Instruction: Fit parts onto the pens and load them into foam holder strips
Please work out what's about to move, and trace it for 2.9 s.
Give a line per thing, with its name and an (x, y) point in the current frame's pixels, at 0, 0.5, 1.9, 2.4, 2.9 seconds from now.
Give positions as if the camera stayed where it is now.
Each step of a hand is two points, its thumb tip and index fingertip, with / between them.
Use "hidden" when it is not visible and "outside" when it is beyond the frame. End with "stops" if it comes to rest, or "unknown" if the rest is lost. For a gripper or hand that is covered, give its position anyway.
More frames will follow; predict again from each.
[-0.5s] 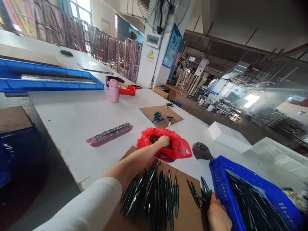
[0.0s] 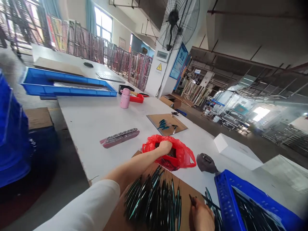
dark teal pen: (193, 202) (191, 202) (190, 196) stops
left hand: (177, 147)/(175, 150) (183, 179)/(184, 181) (195, 187)/(192, 187) (193, 189)/(192, 189) (193, 190)/(192, 191)
right hand: (194, 207)/(192, 201) (192, 193)/(190, 191) (190, 200)/(189, 191) unknown

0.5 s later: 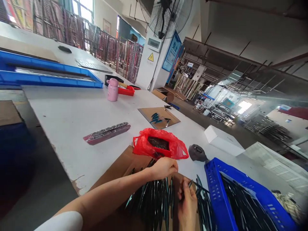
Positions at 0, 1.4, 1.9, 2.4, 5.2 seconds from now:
dark teal pen: (183, 191) (183, 186) (183, 185) (182, 186) hidden
left hand: (176, 170)/(177, 172) (188, 178)/(185, 178) (186, 179)/(185, 179) (186, 180)/(185, 181) (166, 144)/(163, 145)
right hand: (184, 183)/(183, 181) (183, 189)/(181, 181) unknown

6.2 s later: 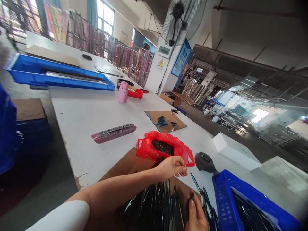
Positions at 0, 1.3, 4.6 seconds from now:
left hand: (187, 170)/(184, 169) (193, 188)/(191, 187) (191, 177)/(188, 179)

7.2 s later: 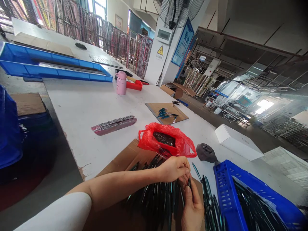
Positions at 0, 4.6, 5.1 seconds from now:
left hand: (189, 171)/(190, 172) (198, 178)/(196, 174) (197, 177)/(195, 175)

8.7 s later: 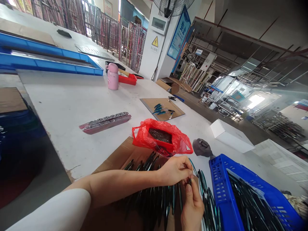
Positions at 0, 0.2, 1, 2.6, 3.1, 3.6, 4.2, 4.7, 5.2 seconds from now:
dark teal pen: hidden hidden hidden hidden hidden (190, 186) (204, 223) hidden hidden
dark teal pen: hidden hidden hidden hidden hidden hidden hidden (209, 198) (191, 185)

